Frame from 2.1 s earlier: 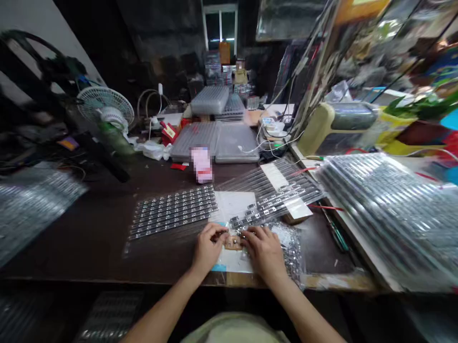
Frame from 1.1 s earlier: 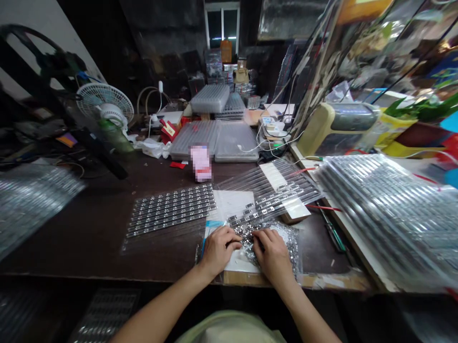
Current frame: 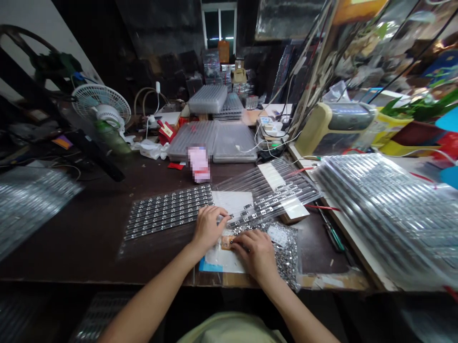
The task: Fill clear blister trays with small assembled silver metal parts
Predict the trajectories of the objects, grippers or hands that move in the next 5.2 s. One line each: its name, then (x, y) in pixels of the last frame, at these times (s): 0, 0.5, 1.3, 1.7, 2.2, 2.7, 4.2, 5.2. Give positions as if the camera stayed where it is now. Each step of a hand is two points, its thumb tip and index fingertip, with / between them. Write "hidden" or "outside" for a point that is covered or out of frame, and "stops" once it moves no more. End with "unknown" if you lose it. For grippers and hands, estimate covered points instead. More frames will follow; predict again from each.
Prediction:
small silver metal part: hidden hidden (232, 240) (234, 241) (233, 240) (231, 240) (184, 228) (184, 227)
left hand: (229, 217)/(229, 219) (214, 237)/(214, 233) (230, 241)/(234, 236) (232, 241)/(237, 237) (221, 231)/(223, 229) (222, 230)/(225, 228) (191, 223)/(194, 221) (224, 239)/(228, 237)
right hand: (234, 241)/(235, 243) (231, 241)/(227, 239) (251, 235)/(248, 232) (254, 235)/(251, 235) (229, 240)/(229, 240) (237, 238)/(237, 239) (229, 240)/(229, 241) (255, 235)/(253, 237)

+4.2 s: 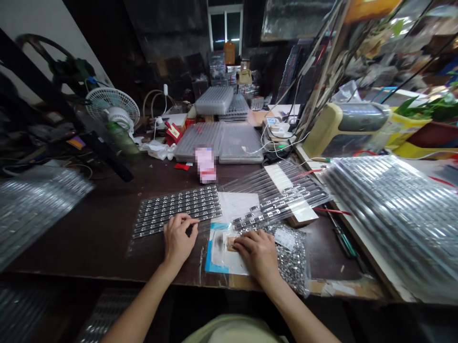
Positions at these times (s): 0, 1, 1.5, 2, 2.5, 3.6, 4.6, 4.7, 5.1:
small silver metal part: hidden hidden (238, 244) (238, 244) (237, 243) (205, 225) hidden hidden hidden
left hand: (197, 223)/(200, 221) (230, 241)/(234, 239) (238, 243)/(242, 241) (228, 233)/(230, 231) (233, 233)/(236, 232) (215, 223)/(217, 222) unknown
right hand: (235, 241)/(235, 242) (262, 238)/(259, 239) (261, 238)/(256, 236) (236, 242)/(234, 241) (257, 242)/(256, 242) (248, 240)/(247, 241) (253, 232)/(262, 241) (253, 237)/(260, 243) (261, 237)/(256, 234)

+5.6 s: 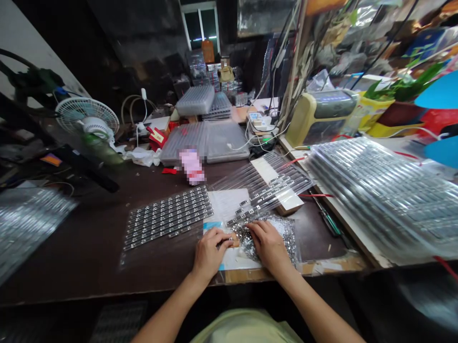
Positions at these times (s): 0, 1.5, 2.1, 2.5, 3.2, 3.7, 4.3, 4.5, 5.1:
small silver metal part: (231, 238) (241, 237) (198, 225) hidden hidden hidden hidden hidden hidden
left hand: (232, 240)/(234, 237) (239, 239)/(242, 237) (208, 221)/(209, 219) (212, 221)/(213, 221) (211, 229)/(215, 225) (230, 239)/(233, 235) (224, 234)/(227, 233) (220, 231)/(223, 230) (227, 231)/(230, 228)
right hand: (252, 230)/(246, 227) (252, 231)/(248, 228) (238, 236)/(237, 238) (229, 239)/(227, 239) (250, 237)/(248, 235) (255, 231)/(247, 229) (234, 238)/(234, 239) (228, 239)/(226, 238) (249, 232)/(249, 234)

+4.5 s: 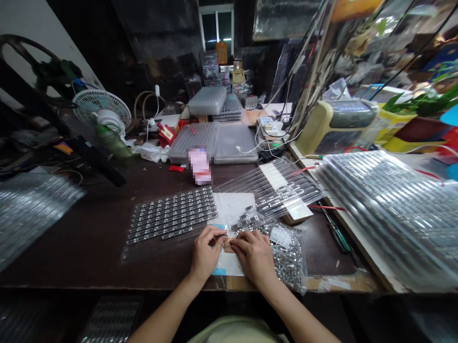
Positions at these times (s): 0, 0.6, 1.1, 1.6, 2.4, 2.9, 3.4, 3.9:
small silver metal part: (235, 243) (235, 244) (244, 242) (203, 228) hidden hidden hidden hidden
left hand: (224, 234)/(227, 233) (231, 235)/(234, 233) (241, 245)/(245, 243) (215, 225)/(217, 223) (224, 223)/(225, 223) (217, 236)/(220, 233) (233, 244)/(236, 241) (235, 244)/(238, 243)
right hand: (232, 243)/(229, 242) (253, 238)/(253, 240) (259, 237)/(254, 234) (242, 243)/(242, 246) (233, 243)/(231, 243) (253, 242)/(250, 238) (257, 235)/(251, 232) (258, 236)/(251, 234)

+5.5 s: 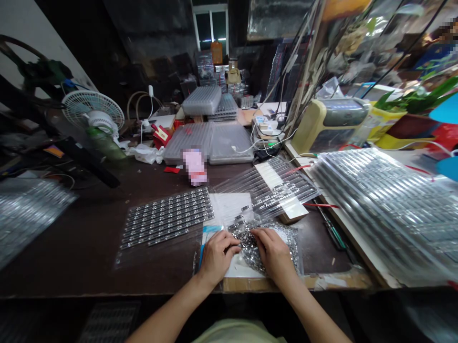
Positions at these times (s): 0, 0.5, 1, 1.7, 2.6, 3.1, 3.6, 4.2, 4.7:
small silver metal part: (240, 243) (210, 232) hidden hidden hidden hidden hidden hidden hidden
small silver metal part: hidden hidden hidden (220, 239) hidden hidden (235, 237) (240, 244) (190, 229)
left hand: (238, 245)/(242, 244) (220, 230)/(222, 227) (222, 228)/(223, 227) (221, 240)/(224, 236) (222, 238)/(226, 236) (221, 237)/(224, 234) (232, 239)/(236, 236) (238, 246)/(243, 245) (196, 224)/(197, 224)
right hand: (257, 236)/(249, 233) (241, 241)/(241, 244) (229, 245)/(227, 243) (249, 238)/(249, 240) (232, 244)/(234, 245) (235, 243)/(231, 239) (248, 238)/(248, 239) (252, 238)/(249, 238) (231, 244)/(232, 246)

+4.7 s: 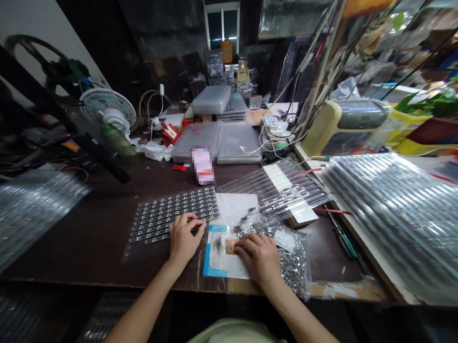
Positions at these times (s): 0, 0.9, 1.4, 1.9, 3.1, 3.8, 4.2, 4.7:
left hand: (202, 223)/(203, 223) (214, 234)/(218, 229) (233, 245)/(237, 242) (236, 246)/(240, 244) (226, 237)/(228, 234) stops
right hand: (237, 245)/(237, 247) (251, 244)/(247, 237) (259, 239)/(256, 239) (261, 240)/(253, 232) (240, 247)/(241, 248) (244, 241)/(240, 241) (236, 243)/(233, 244) (241, 244)/(237, 238)

